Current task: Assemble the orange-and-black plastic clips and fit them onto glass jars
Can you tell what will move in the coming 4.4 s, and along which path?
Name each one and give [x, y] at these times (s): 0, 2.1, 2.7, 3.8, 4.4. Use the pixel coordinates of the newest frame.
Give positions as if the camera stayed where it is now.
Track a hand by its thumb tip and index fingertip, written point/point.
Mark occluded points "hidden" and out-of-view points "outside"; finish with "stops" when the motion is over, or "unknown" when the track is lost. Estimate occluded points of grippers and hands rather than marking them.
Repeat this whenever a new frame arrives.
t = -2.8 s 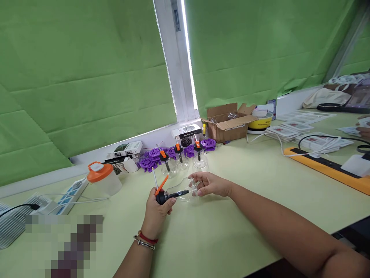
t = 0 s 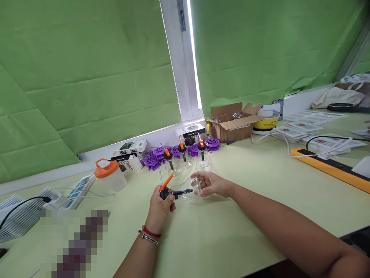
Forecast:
orange-and-black pump head with metal spout: [166, 193] [222, 144] stops
clear glass jar: [188, 190] [222, 156] stops
left hand: [174, 191]/[169, 192] [160, 183]/[152, 180] [157, 186]/[141, 181] [162, 199]/[151, 190] unknown
right hand: [201, 195]/[192, 179] [222, 162]/[224, 149] [221, 163]/[229, 146] [220, 189]/[216, 172] unknown

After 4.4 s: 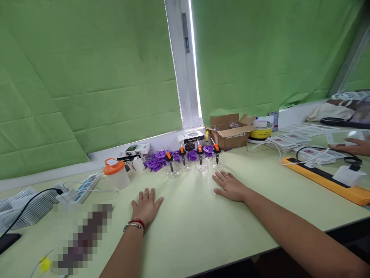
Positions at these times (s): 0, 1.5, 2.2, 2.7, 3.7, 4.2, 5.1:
orange-and-black pump head with metal spout: [169, 158] [168, 159] [170, 184] [164, 181] [164, 182] [146, 180] [164, 182]
clear glass jar: [172, 170] [171, 170] [174, 209] [166, 204] [166, 202] [158, 192] [182, 184]
black plastic pump tube: [172, 168] [170, 168] [173, 205] [166, 200] [165, 199] [155, 191] [180, 184]
small brass nozzle tip: hidden hidden [191, 171] [184, 173] [184, 175] [180, 179] [180, 178]

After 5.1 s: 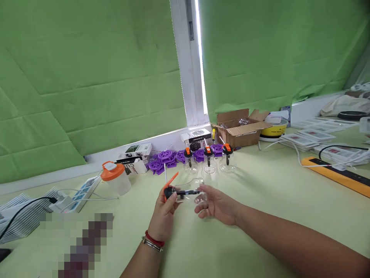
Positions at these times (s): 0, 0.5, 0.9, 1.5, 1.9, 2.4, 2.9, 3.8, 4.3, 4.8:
orange-and-black pump head with metal spout: [171, 192] [176, 202] [175, 201] [172, 202] [173, 202] [165, 198] [168, 199] [173, 192] [178, 188] [180, 190]
clear glass jar: [193, 194] [200, 201] [198, 198] [195, 200] [197, 202] [243, 168] [262, 172] stops
black plastic pump tube: [190, 193] [196, 200] [194, 199] [191, 200] [193, 203] [180, 191] [185, 194] [188, 198] [193, 207] [193, 209]
left hand: [175, 192]/[176, 189] [174, 187]/[177, 204] [172, 187]/[174, 204] [170, 187]/[174, 205] [172, 189]/[174, 206] [161, 186]/[166, 203] [165, 186]/[170, 204] [173, 191]/[171, 189] [200, 219]/[175, 181] [200, 217]/[178, 183]
right hand: [200, 186]/[197, 194] [211, 212]/[199, 185] [206, 203]/[197, 185] [207, 209]/[195, 201] [205, 211]/[197, 189] [235, 176]/[240, 157] [255, 181]/[268, 173] [191, 199]/[195, 209] [190, 200]/[191, 214] [189, 202]/[192, 215]

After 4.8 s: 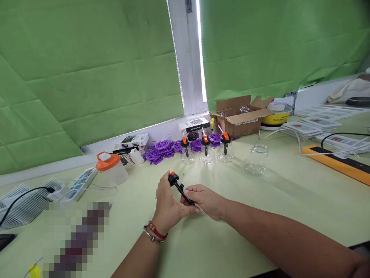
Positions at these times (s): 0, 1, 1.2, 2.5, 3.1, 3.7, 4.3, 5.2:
orange-and-black pump head with metal spout: [173, 179] [177, 182] [178, 184] [175, 185] [176, 184] [173, 183] [151, 178] [166, 179]
black plastic pump tube: [187, 198] [187, 199] [188, 199] [182, 192] [183, 191] [181, 191] [162, 184] [178, 191]
left hand: [194, 205]/[171, 172] [192, 203]/[177, 173] [191, 202]/[178, 174] [187, 194]/[176, 177] [189, 193]/[176, 177] [188, 195]/[172, 175] [171, 184]/[149, 170] [184, 194]/[165, 170]
right hand: [182, 191]/[185, 204] [180, 191]/[184, 203] [180, 193]/[183, 204] [186, 192]/[178, 189] [188, 190]/[179, 189] [192, 191]/[184, 192] [183, 205]/[177, 206] [181, 187]/[183, 194]

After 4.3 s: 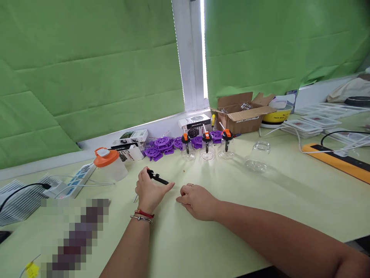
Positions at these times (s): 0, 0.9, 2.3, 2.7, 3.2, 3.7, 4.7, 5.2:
orange-and-black pump head with metal spout: [151, 175] [167, 175] [163, 183] stops
black plastic pump tube: [162, 181] [178, 188] [199, 176] [200, 174] [195, 175] [192, 175] [197, 175] [197, 175]
small metal spring: hidden hidden [195, 180] [195, 180] [195, 180] [194, 181] [192, 163] [194, 163]
left hand: [171, 181]/[149, 166] [185, 191]/[166, 167] [188, 188]/[192, 180] [195, 193]/[200, 188] [194, 193]/[196, 188] [194, 193]/[196, 190] [192, 195]/[195, 193] [196, 197]/[198, 187]
right hand: [184, 202]/[178, 203] [183, 184]/[184, 191] [202, 173]/[207, 176] [202, 170]/[206, 175] [197, 173]/[200, 175] [195, 183]/[193, 183] [195, 166]/[189, 164] [195, 169]/[193, 165]

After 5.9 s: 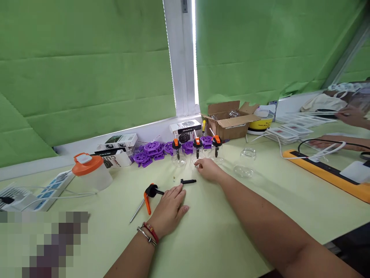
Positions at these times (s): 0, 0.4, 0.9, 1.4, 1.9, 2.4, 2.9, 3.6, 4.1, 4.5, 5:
orange-and-black pump head with metal spout: [151, 192] [151, 192] [151, 192] [151, 192] [151, 192] [153, 192] [160, 189] [164, 193] [172, 211] [156, 191] [153, 187]
small metal spring: [196, 165] [189, 169] hidden hidden hidden hidden hidden hidden hidden hidden hidden
thin metal piston rod: hidden hidden hidden [186, 177] [186, 176] [186, 173] [169, 194] [171, 193] [179, 196] [168, 183] [167, 184]
left hand: [186, 207]/[188, 193] [187, 207]/[188, 193] [187, 208]/[188, 193] [187, 208]/[188, 194] [187, 208]/[188, 196] [155, 195]/[152, 195] [159, 195]/[162, 188] [164, 197]/[168, 190] [169, 215]/[179, 211] [154, 196]/[159, 186] [157, 189]/[156, 183]
right hand: [199, 169]/[194, 167] [193, 172]/[188, 172] [190, 175]/[189, 179] [189, 175]/[183, 175] [188, 176]/[187, 180] [183, 173]/[180, 178] [172, 199]/[173, 199] [171, 198]/[174, 196] [175, 189]/[182, 192] [174, 191]/[172, 194] [170, 185]/[171, 192]

